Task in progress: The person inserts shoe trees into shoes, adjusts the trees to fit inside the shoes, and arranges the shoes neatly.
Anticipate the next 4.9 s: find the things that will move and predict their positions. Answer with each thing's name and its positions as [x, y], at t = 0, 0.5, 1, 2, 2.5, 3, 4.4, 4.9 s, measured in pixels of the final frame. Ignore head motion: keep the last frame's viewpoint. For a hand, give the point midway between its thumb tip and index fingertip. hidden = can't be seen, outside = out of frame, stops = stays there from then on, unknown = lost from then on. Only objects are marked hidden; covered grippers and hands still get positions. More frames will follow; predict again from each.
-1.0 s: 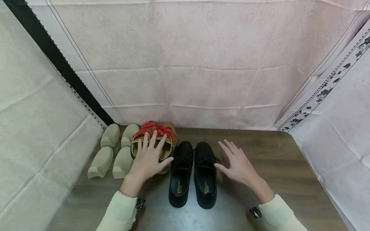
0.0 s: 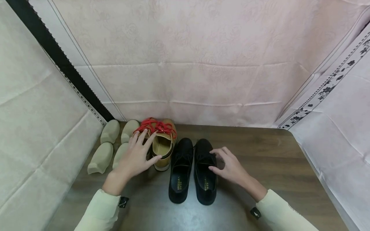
beige foam shoe tree: [120, 155] [120, 155] [120, 155] [120, 155] [125, 157] [123, 157] [119, 145] [122, 139]
left hand: [157, 144] [147, 144] [133, 146] [122, 160] [122, 162] [118, 161] [110, 150] [111, 145]

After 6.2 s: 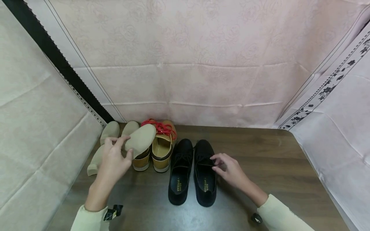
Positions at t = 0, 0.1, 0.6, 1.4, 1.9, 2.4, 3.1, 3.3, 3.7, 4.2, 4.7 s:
beige foam shoe tree: [139, 140] [142, 140] [149, 142] [166, 152] [174, 157] [181, 165] [189, 173] [191, 175] [194, 177] [198, 177] [202, 178]
left hand: [129, 144] [131, 144] [138, 144] [155, 150] [164, 154] [171, 160] [179, 166] [183, 168] [189, 171] [194, 172] [201, 174]

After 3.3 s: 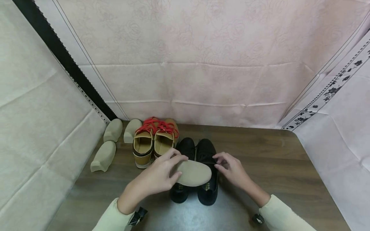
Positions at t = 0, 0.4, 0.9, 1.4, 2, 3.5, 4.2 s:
beige foam shoe tree: [193, 173] [196, 175] [200, 175] [204, 176] [208, 177] stops
left hand: [184, 166] [190, 169] [195, 171] [202, 173] [208, 173] [209, 174] [212, 171]

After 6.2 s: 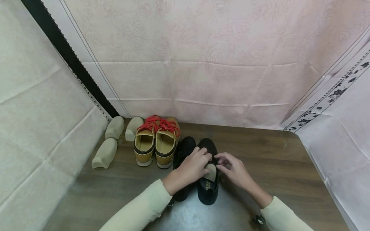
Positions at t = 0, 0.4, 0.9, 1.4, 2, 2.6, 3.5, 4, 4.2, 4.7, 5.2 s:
left hand: [210, 166] [211, 164] [211, 163] [210, 162] [210, 161] [208, 162] [197, 155] [190, 154] [188, 155] [186, 157] [186, 158]
right hand: [215, 162] [215, 162] [215, 162] [215, 162] [215, 163] [216, 162] [216, 173] [209, 185] [207, 190] [207, 194] [209, 193]

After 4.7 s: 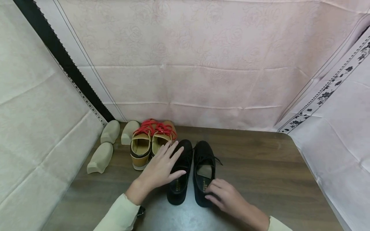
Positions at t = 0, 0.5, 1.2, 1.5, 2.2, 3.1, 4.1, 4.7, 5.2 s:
beige foam shoe tree: [205, 171] [206, 171] [212, 169] [215, 169] [223, 165] [238, 160] [254, 156] [262, 154] [268, 153]
black lace-up shoe: [204, 173] [205, 173] [211, 172] [214, 170] [223, 167] [236, 163] [253, 158] [261, 157] [266, 156]
left hand: [183, 159] [182, 160] [188, 161] [191, 161] unknown
right hand: [204, 196] [206, 195] [214, 194] [217, 192] [226, 185] [239, 179] [256, 173] [261, 170] [268, 169]

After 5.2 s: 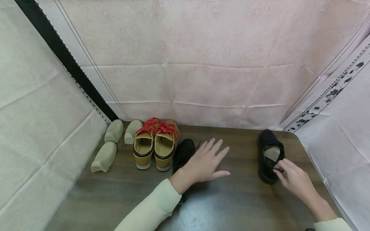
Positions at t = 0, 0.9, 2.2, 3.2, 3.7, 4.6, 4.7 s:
beige foam shoe tree: [272, 153] [283, 153] [293, 151] stops
black lace-up shoe: [271, 156] [281, 155] [289, 154] stops
left hand: [228, 160] [238, 164] [237, 166] [218, 153] [203, 147] [186, 146] [184, 146]
right hand: [272, 169] [283, 168] [302, 167] [289, 163] [272, 162] [244, 158] [240, 157]

